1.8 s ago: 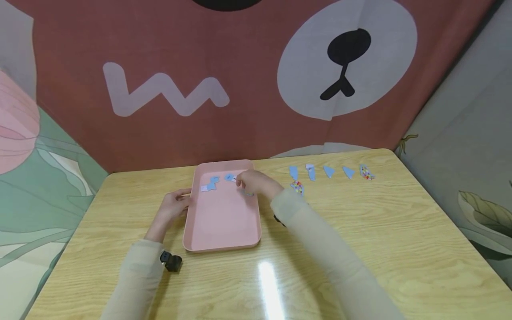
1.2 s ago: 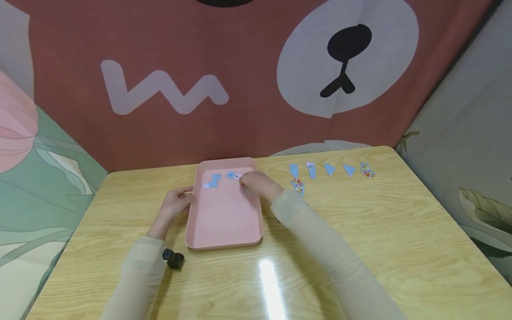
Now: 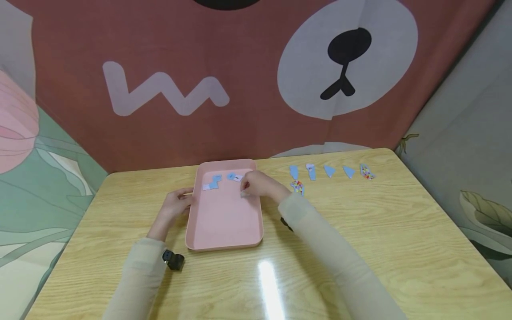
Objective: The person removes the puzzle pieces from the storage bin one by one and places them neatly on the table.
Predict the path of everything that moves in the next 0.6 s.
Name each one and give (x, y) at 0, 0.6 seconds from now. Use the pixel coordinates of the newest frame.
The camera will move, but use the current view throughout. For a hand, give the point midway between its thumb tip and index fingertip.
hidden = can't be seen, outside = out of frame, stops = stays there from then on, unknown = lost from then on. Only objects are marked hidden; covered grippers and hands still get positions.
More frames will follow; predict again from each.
yellow-green and blue puzzle piece: (243, 193) (253, 181)
right hand: (244, 193) (253, 178)

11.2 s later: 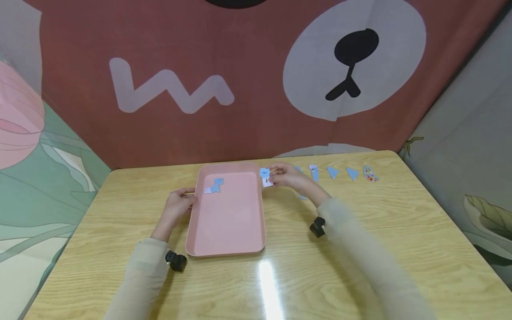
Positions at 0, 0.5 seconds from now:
blue and white puzzle piece with red mark: (266, 177) (294, 174)
right hand: (270, 174) (296, 172)

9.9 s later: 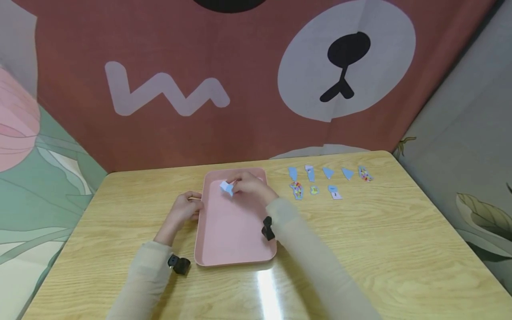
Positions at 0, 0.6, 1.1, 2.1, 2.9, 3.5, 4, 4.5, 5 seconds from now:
blue and lilac rectangular puzzle piece: (227, 188) (241, 173) (268, 169) (312, 171) (342, 174) (353, 185) (357, 188) stops
right hand: (231, 187) (244, 170) (270, 165) (315, 166) (346, 169) (356, 180) (361, 184) stops

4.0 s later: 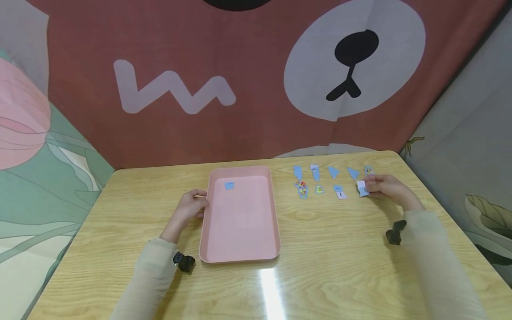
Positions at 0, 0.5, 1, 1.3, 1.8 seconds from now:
right hand: (367, 184) (368, 187) (368, 188) (361, 180) (318, 163)

